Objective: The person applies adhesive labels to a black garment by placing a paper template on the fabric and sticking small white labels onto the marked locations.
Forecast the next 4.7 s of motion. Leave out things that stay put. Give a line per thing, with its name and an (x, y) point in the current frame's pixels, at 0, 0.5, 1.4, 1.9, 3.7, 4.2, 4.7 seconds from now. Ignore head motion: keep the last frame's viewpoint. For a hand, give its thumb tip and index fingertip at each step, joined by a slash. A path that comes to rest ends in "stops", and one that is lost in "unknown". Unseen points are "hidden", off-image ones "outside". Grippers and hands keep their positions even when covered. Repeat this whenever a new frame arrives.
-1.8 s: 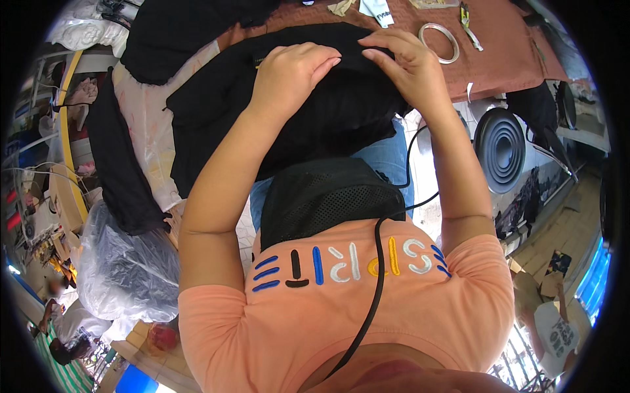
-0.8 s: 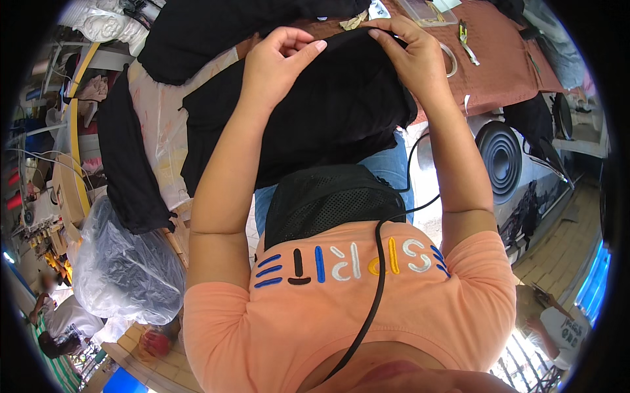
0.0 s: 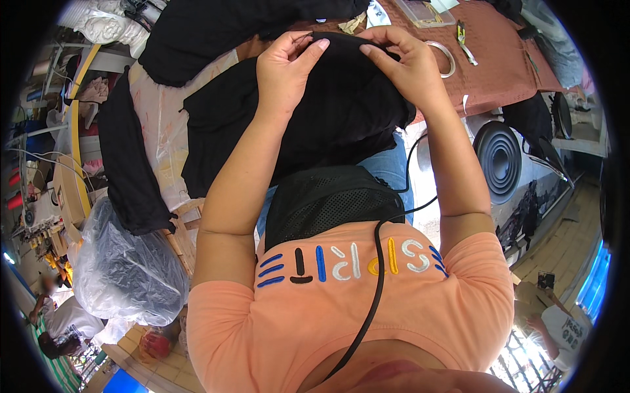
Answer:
black garment with yellow neck tag: (315, 113) (307, 115) (294, 115) (297, 119) (253, 114) (254, 130) (255, 145)
left hand: (324, 44)/(318, 36) (311, 48)/(303, 28) outside outside unknown
right hand: (363, 50)/(364, 40) (352, 49)/(356, 43) (344, 73)/(347, 69) (348, 77)/(352, 75) unknown

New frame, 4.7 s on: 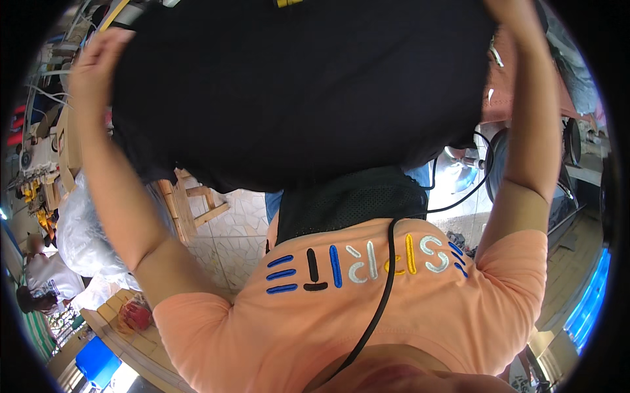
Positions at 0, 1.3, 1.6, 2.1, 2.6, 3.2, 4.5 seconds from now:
black garment with yellow neck tag: (300, 93) (341, 83) (341, 81) (325, 86) (300, 91) (307, 92) (328, 80)
left hand: (123, 36)/(123, 31) (357, 12)/(350, 6) (356, 11)/(349, 5) (344, 8)/outside (224, 41)/(216, 44) (231, 46)/(218, 36) (252, 58)/(234, 39)
right hand: outside (398, 26)/(402, 22) (399, 21)/(401, 12) (356, 44)/(360, 14) (352, 34)/(355, 9) (348, 48)/(348, 15) (505, 62)/(508, 66)

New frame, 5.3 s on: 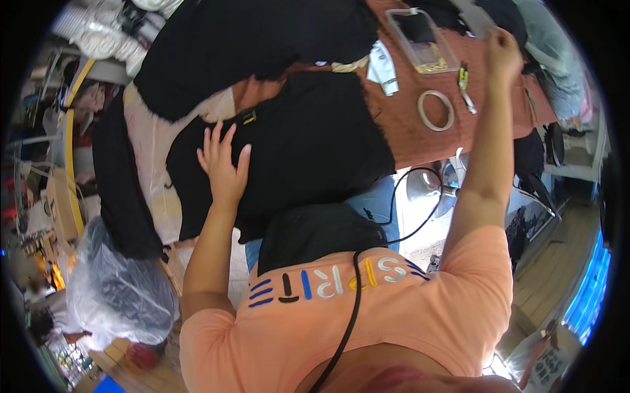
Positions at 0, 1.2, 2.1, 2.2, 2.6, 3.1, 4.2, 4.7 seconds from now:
black garment with yellow neck tag: (285, 152) (264, 165) (256, 167) (258, 165) (267, 174) (250, 196) stops
white notched paper template: (475, 18) (313, 143) (315, 142) (315, 142) (316, 148) (321, 150) (326, 134) (321, 134)
left hand: (250, 148)/(236, 127) (192, 110)/(187, 105) (193, 105)/(185, 102) (202, 101)/(192, 95) (331, 104)/(321, 72) (331, 125)/(321, 83) (334, 205)/(337, 172) (332, 205)/(331, 169)
right hand: (490, 34)/(492, 33) (342, 210)/(308, 157) (334, 64)/(337, 59) (334, 65)/(337, 60) (333, 79)/(331, 59) (342, 110)/(353, 76) (347, 102)/(349, 73) (330, 107)/(325, 92)

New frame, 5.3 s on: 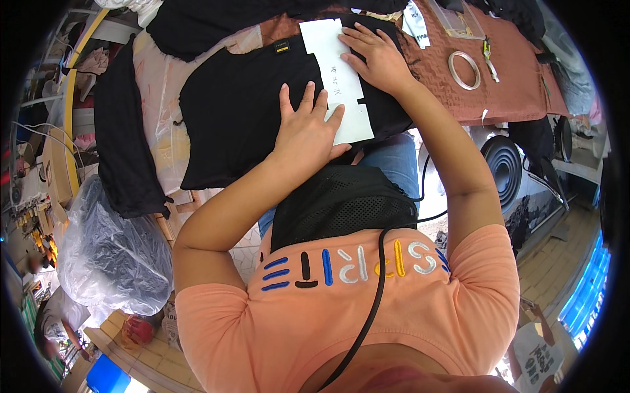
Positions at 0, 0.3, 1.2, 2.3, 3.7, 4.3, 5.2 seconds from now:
right hand: (345, 57)/(342, 37) (339, 54)/(336, 34) (337, 48)/(331, 29) unknown

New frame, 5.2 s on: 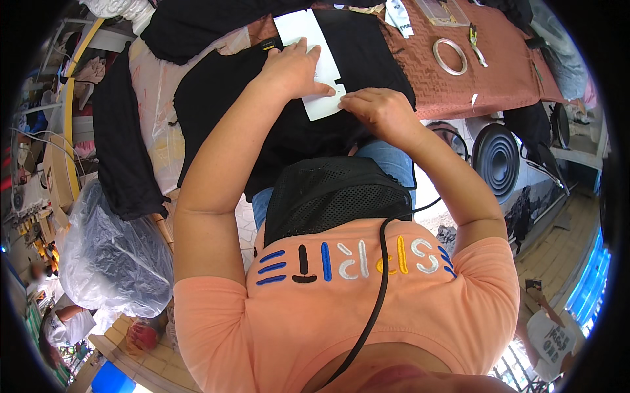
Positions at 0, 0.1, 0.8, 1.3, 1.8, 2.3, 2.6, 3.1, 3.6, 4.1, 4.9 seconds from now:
left hand: (327, 93)/(314, 46) (326, 88)/(314, 44) (322, 81)/(311, 30) (319, 78)/(313, 29) (319, 80)/(313, 29) (311, 88)/(310, 30) (311, 91)/(308, 30) (307, 94)/(305, 33) (320, 90)/(322, 28) unknown
right hand: (356, 111)/(350, 106) (357, 112)/(351, 107) (355, 113)/(352, 108) (350, 113)/(353, 109) (354, 113)/(355, 110) (353, 125)/(352, 119) (430, 18)/(425, 7) (449, 12)/(451, 13) (472, 23)/(457, 13) (453, 15)/outside (451, 13)/outside

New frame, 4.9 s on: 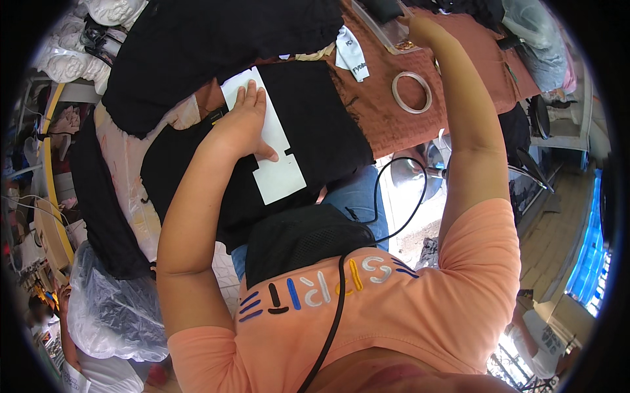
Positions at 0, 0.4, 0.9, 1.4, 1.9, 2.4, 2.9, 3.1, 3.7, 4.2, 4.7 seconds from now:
white notched paper template: hidden hidden hidden hidden (266, 137) (289, 117) (280, 125) (291, 113) (283, 122) (284, 126) (279, 131)
right hand: (416, 31)/(395, 16) (412, 32)/(391, 17) (424, 31)/(401, 16) (427, 32)/(415, 31) (404, 43)/(417, 40) (415, 43)/(416, 35) (401, 45)/(405, 44) (421, 42)/(427, 43) (391, 46)/(385, 44) (348, 128)/(343, 122) (308, 141)/(303, 137)

